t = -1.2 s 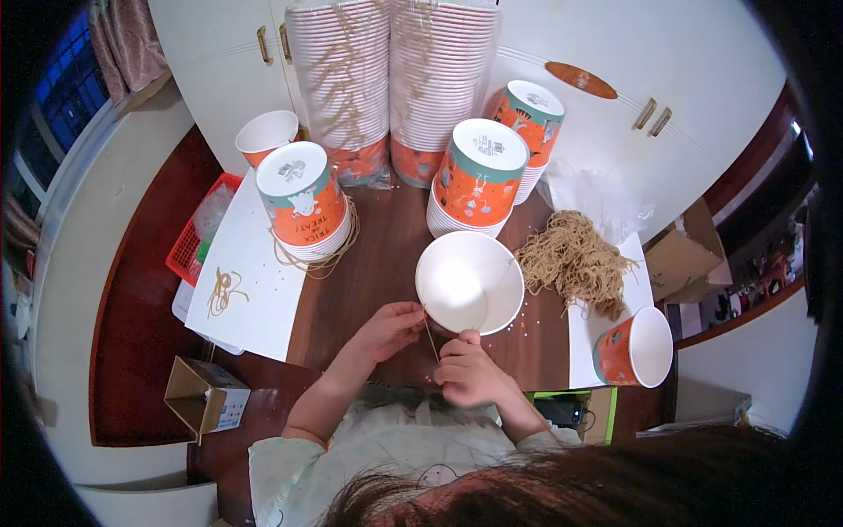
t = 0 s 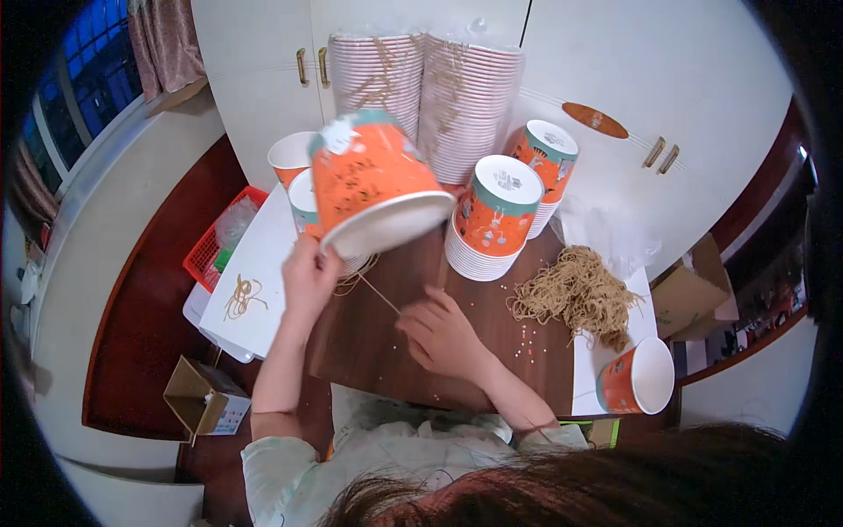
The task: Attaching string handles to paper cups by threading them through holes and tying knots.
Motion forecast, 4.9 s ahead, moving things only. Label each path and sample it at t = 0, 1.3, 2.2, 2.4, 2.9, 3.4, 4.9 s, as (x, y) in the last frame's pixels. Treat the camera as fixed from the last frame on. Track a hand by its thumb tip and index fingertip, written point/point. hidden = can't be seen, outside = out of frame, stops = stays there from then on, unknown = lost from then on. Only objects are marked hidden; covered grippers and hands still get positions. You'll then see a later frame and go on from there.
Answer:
orange paper cup with string handle: (377, 184) (324, 210) (329, 214) stops
orange paper cup: (501, 206) (501, 206) (501, 206) (501, 206) (501, 206) (501, 206) (606, 151)
left hand: (330, 248)/(317, 257) (292, 248)/(290, 238) (299, 266)/(300, 257) (304, 268)/(303, 255) (312, 266)/(306, 253) (327, 281)/(315, 263) (335, 300)/(329, 288)
right hand: (410, 340)/(398, 324) (361, 294)/(352, 275) (372, 263)/(367, 247) (371, 263)/(365, 246) (369, 264)/(361, 249) (364, 283)/(358, 263) (639, 217)/(648, 214)

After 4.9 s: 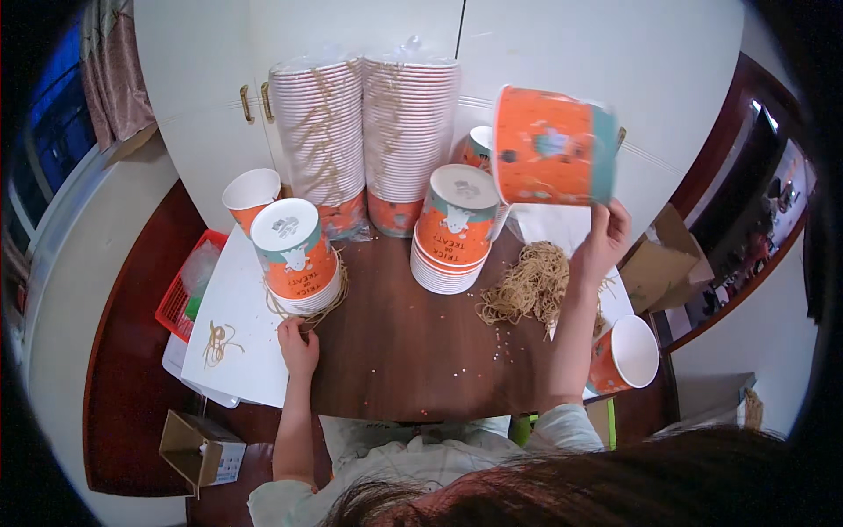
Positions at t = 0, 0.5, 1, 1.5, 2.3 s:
orange paper cup: (553, 148) (476, 315) (402, 366) (427, 381) (456, 374)
left hand: (310, 333)/(302, 322) (327, 338)/(318, 321) (360, 351)/(366, 318) (380, 346)/(389, 328) (411, 382)/(399, 352)
right hand: (595, 206)/(604, 201) (523, 322)/(508, 311) (452, 372)/(446, 368) (525, 319)/(528, 314) (484, 365)/(483, 362)

